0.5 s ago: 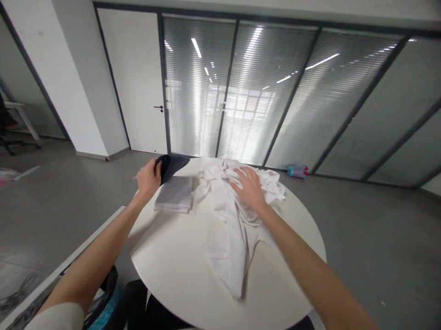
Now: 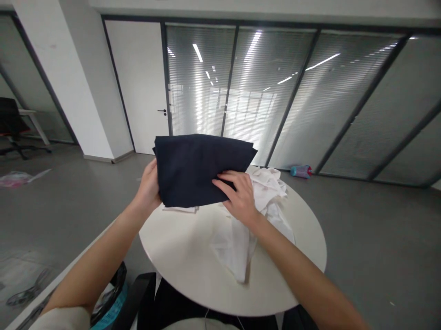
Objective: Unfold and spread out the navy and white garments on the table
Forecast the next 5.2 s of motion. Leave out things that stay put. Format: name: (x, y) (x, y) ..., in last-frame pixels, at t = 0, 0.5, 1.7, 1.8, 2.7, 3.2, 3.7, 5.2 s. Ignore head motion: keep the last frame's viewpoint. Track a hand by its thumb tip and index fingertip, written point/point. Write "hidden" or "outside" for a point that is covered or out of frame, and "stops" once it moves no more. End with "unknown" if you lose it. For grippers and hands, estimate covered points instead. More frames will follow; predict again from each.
navy button-up shirt: (200, 170) (223, 248) (208, 275) (211, 276) (230, 258) (225, 253) (229, 267) (240, 206)
left hand: (169, 156)/(171, 159) (210, 196)/(210, 204) (167, 244)/(166, 244) (173, 244)/(172, 244) (201, 194)/(200, 194) (222, 234)/(222, 228) (221, 249)/(222, 217) unknown
right hand: (217, 189)/(209, 180) (260, 198)/(267, 217) (281, 217)/(270, 215) (253, 235)/(243, 230) (267, 292)/(259, 288) (234, 234)/(230, 235) (266, 193)/(257, 187) (282, 179)/(277, 164)

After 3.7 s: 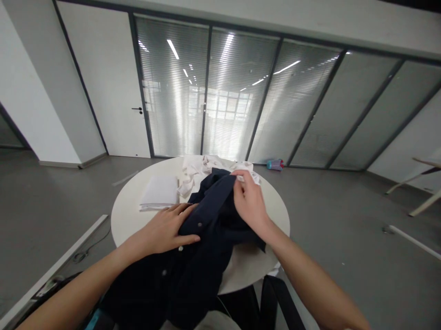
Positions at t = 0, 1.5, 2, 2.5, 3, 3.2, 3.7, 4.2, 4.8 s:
navy button-up shirt: (196, 243) (204, 188) (274, 134) (226, 171) stops
white long-sleeved shirt: (160, 192) (160, 192) (160, 192) (163, 194) (161, 191) (152, 195) (192, 227) (226, 242) (218, 246)
right hand: (235, 180)/(228, 176) (244, 165)/(242, 153) (268, 122)/(302, 101) (217, 181)/(213, 167) (223, 192)/(217, 184) (212, 201)/(207, 191) (200, 200)/(200, 202) (221, 198)/(220, 191) (211, 221)/(214, 219)

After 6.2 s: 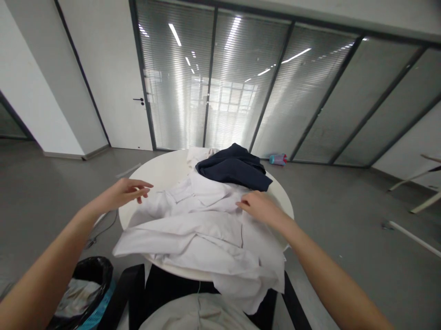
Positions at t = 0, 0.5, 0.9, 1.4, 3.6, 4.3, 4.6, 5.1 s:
white crumpled shirt: hidden hidden hidden hidden (179, 204) (197, 194) (195, 195) (184, 196)
navy button-up shirt: (234, 167) (234, 167) (234, 167) (234, 167) (198, 188) (203, 171) stops
white long-sleeved shirt: (210, 234) (222, 228) (226, 226) (206, 192) (173, 162) (177, 159) (174, 159) (173, 158)
white crumpled garment: (196, 157) (196, 157) (196, 157) hidden (152, 153) (151, 154) stops
left hand: (149, 195)/(154, 192) (190, 220)/(201, 209) (196, 185)/(201, 190) (206, 95)/(207, 101) (175, 183)/(179, 166) (191, 180)/(189, 163) (193, 179)/(188, 163) (189, 180)/(190, 167)
right hand: (237, 203)/(240, 208) (256, 173)/(248, 173) (284, 176)/(284, 174) (230, 130)/(241, 145) (193, 154)/(193, 152) (206, 180)/(205, 170) (206, 176)/(204, 168) (219, 180)/(217, 178)

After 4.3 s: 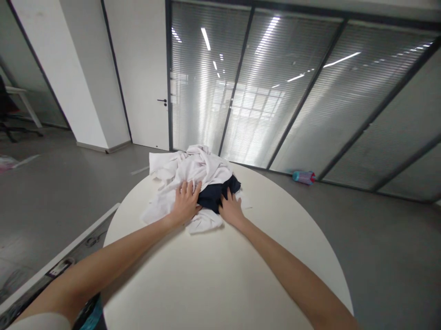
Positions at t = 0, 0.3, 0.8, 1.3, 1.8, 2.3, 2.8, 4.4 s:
white crumpled shirt: (205, 220) (203, 221) (189, 224) hidden hidden hidden hidden hidden
white long-sleeved shirt: (187, 174) (184, 173) (182, 175) (184, 184) (184, 184) (184, 184) (184, 184) (187, 182)
right hand: (219, 205)/(219, 192) (219, 200)/(218, 188) (235, 210)/(233, 205) (258, 226)/(253, 226) (255, 286)/(243, 248) unknown

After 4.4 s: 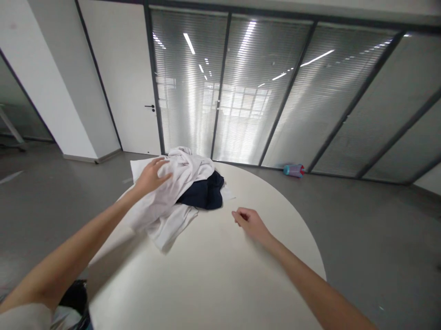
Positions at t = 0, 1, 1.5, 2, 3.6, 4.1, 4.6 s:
white crumpled shirt: hidden (185, 229) (173, 192) (164, 183) (159, 195) (159, 195) hidden
navy button-up shirt: (205, 192) (205, 192) (199, 179) (197, 173) (164, 179) stops
white long-sleeved shirt: (172, 185) (215, 145) (231, 196) (248, 246) (244, 223) (237, 166) (229, 273)
white crumpled garment: (139, 170) (145, 180) (148, 179) (149, 177) (143, 198) hidden hidden
left hand: (173, 174)/(170, 165) (170, 175)/(165, 162) (201, 203)/(202, 181) (208, 183)/(203, 169) (214, 223)/(210, 202) (137, 102)/(142, 98) (220, 210)/(227, 196)
right hand: (231, 212)/(238, 224) (246, 120)/(242, 118) unknown

